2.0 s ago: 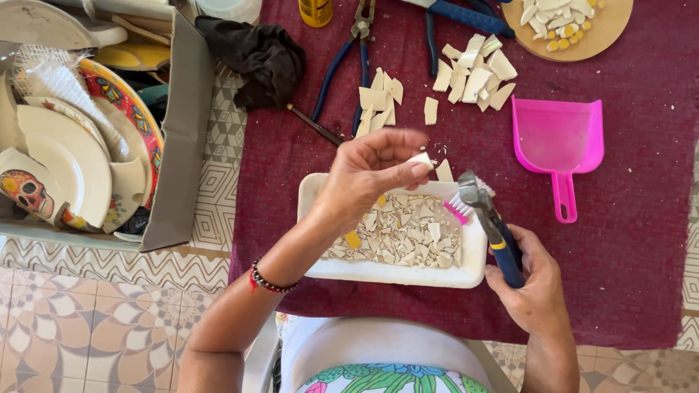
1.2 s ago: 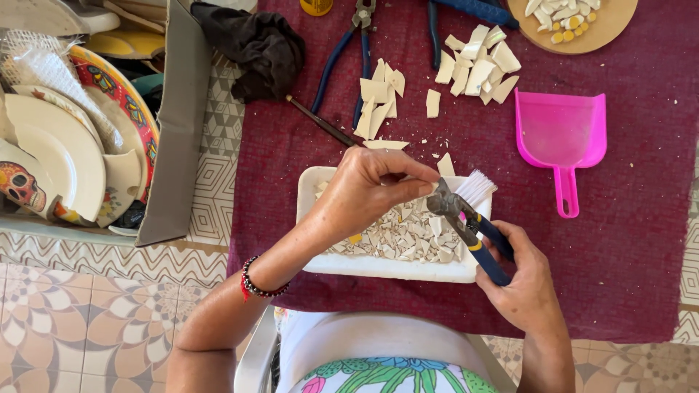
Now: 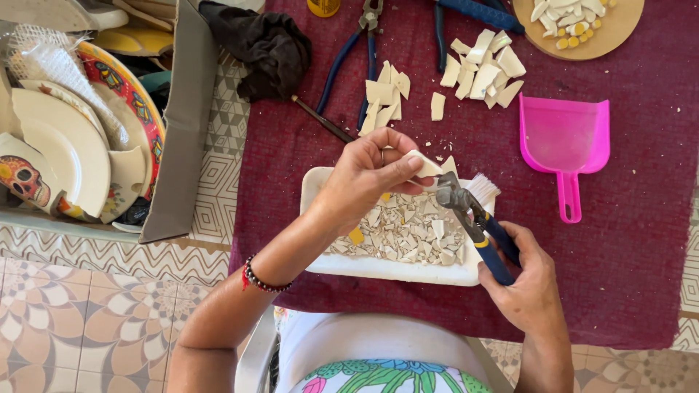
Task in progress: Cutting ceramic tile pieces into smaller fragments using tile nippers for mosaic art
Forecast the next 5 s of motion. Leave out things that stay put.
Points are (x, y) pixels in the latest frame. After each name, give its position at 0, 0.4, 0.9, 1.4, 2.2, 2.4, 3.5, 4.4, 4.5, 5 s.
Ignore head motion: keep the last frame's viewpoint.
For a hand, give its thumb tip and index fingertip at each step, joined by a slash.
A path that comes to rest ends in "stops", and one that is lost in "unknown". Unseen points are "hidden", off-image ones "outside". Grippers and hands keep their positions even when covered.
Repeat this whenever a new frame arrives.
tile nippers with blue and yellow handles: (474, 224) (471, 226) (472, 230) (460, 244) (529, 225) (521, 225) (511, 223) (473, 228) (471, 229) (467, 239)
small white ceramic shard: (426, 165) (420, 174) (419, 177) (473, 48) hidden hidden hidden hidden hidden hidden
rectangular white ceramic shard: (450, 166) (450, 166) (450, 166) (450, 166) (458, 140) (467, 134) (508, 36) stops
leaf-shaped white ceramic shard: (393, 148) (393, 148) (393, 148) (393, 148) (393, 148) (393, 148) (429, 125) (431, 167) (428, 168) (434, 141)
left hand: (421, 161)/(416, 157) (428, 178)/(420, 167) (430, 186)/(419, 177) (479, 52)/(481, 1) (441, 129)/(440, 128) (445, 121)/(447, 119) (432, 131)/(432, 126) (446, 188)/(440, 173) (443, 189)/(435, 174) (428, 138)/(430, 151)
right hand: (485, 266)/(495, 229) (484, 267)/(493, 228) (482, 266)/(484, 246) (487, 287)/(486, 256) (508, 266)/(514, 238) (503, 266)/(510, 237) (494, 267)/(499, 237) (483, 271)/(495, 231) (483, 271)/(489, 238) (485, 282)/(493, 250)

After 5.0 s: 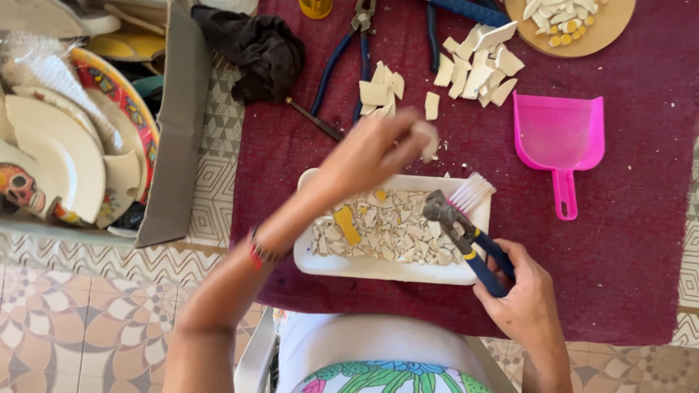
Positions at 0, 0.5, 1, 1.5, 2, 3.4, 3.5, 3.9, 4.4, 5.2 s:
tile nippers with blue and yellow handles: (464, 238) (489, 234) (483, 230) (493, 226) (480, 229) (463, 234) (463, 234) (470, 230) (462, 229) (459, 229)
narrow white ceramic shard: (367, 126) (367, 124) (368, 123) (412, 173) (411, 183) (425, 186) (425, 186) (425, 185) (405, 172) (401, 169)
left hand: (422, 138)/(424, 151) (355, 96)/(371, 104) (357, 139)/(357, 137) (405, 168)/(414, 154) (412, 179)/(409, 174) (421, 192)/(426, 180) (420, 191)/(428, 179) (420, 193)/(428, 179) (406, 177)/(414, 149) (405, 176)/(389, 146)
right hand: (483, 281)/(490, 249) (489, 275)/(503, 240) (483, 272)/(491, 236) (483, 270)/(485, 239) (481, 270)/(493, 232) (479, 271)/(480, 234) (478, 272)/(480, 236) (471, 258)/(481, 247) (474, 268)/(482, 234) (472, 266)/(477, 247)

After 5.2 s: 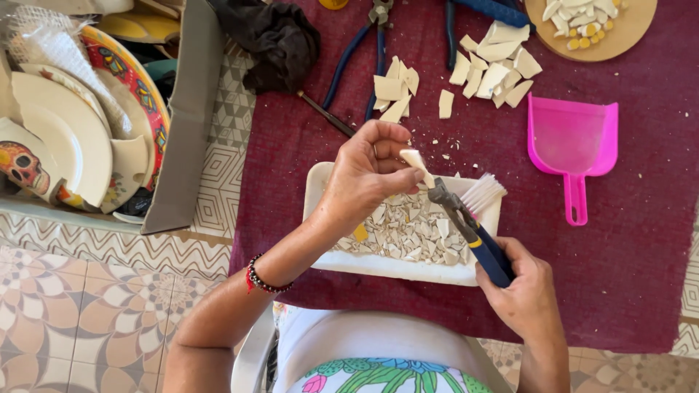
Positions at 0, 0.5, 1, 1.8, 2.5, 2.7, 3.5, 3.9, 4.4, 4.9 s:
tile nippers with blue and yellow handles: (469, 229) (503, 221) (523, 231) (507, 225) (529, 212) (518, 203) (508, 189) stops
narrow white ceramic shard: (417, 166) (462, 93) hidden hidden hidden hidden hidden hidden hidden hidden
pointed white ceramic shard: (394, 110) (399, 108) (402, 107) (425, 138) (400, 131) (383, 124) (305, 114) (307, 128) stops
pen-style glass cutter: (329, 115) (329, 115) (329, 115) (329, 115) (329, 115) (329, 115) (299, 134) (302, 100) (215, 92) (200, 107)
left hand: (422, 173)/(407, 142) (460, 95)/(463, 72) (403, 128)/(381, 120) (417, 155)/(427, 130) (405, 134)/(405, 99) (379, 117)/(379, 97) (302, 131)/(272, 86) (311, 152)/(296, 131) (300, 149)/(299, 150) (267, 133)/(253, 112)
right hand: (480, 268)/(486, 248) (495, 262)/(511, 232) (501, 269)/(503, 247) (491, 268)/(501, 232) (507, 250)/(549, 216) (497, 242)/(535, 208) (358, 154)/(352, 138) (366, 109)/(365, 102) (305, 63)/(292, 68) (330, 54)/(307, 94)

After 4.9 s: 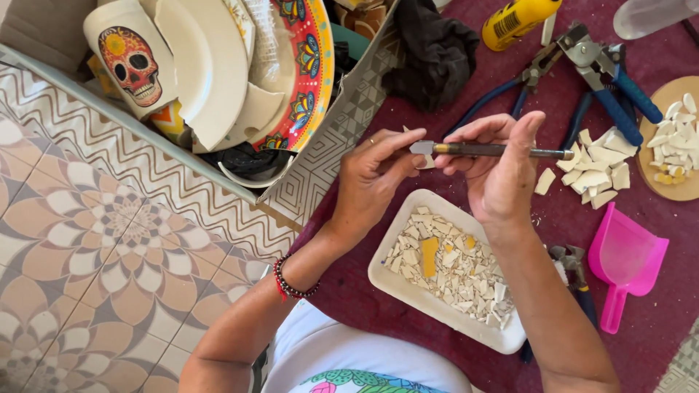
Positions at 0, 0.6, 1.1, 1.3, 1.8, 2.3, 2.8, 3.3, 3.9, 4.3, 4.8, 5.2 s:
pointed white ceramic shard: (424, 156) (424, 156) (424, 156) (424, 156) (424, 156) (424, 156) (424, 156) (424, 156) (424, 156) (424, 156) (412, 153) (419, 136)
pen-style glass cutter: (491, 150) (503, 133) (458, 135) (455, 136) (452, 137) (453, 137) (444, 151) (455, 161) (465, 186) (477, 101) (473, 127) (489, 172)
left hand: (420, 154)/(421, 129) (403, 175)/(419, 168) (407, 187)/(420, 180) (406, 186)/(420, 179) (407, 185)/(417, 179) (411, 185)/(416, 178) (409, 185)/(415, 177) (408, 186)/(417, 176) (408, 186)/(420, 175) (422, 158)/(406, 117) (424, 174)/(422, 136) (421, 142)/(425, 101)
right hand: (537, 118)/(473, 133) (536, 110)/(487, 143) (486, 105)/(456, 147) (474, 104)/(451, 146) (469, 102)/(449, 147) (463, 102)/(447, 147) (453, 117)/(441, 156) (466, 126)/(454, 166) (478, 162)/(465, 196) (460, 136)/(476, 112) (438, 157)/(449, 145) (528, 232)/(534, 223)

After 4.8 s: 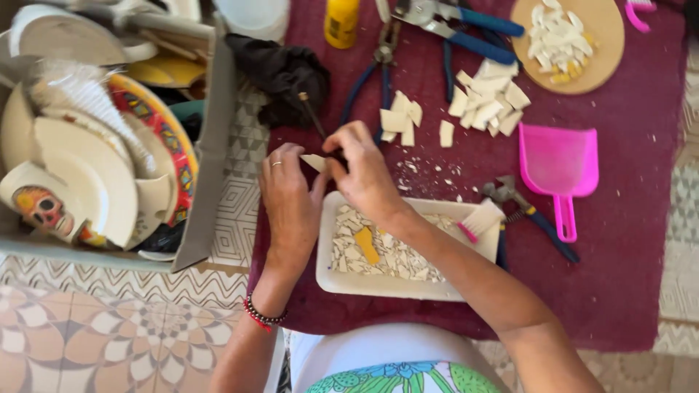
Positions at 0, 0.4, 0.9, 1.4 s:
pointed white ceramic shard: (315, 163) (303, 150) (399, 69) (384, 70)
pen-style glass cutter: (320, 129) (343, 160) stops
left hand: (327, 177)/(302, 150) (300, 156)/(276, 126) (401, 66)/(391, 41) (373, 69)/(373, 51)
right hand: (327, 159)/(327, 146) (425, 188)/(426, 178) (492, 73)/(479, 50) (471, 44)/(490, 47)

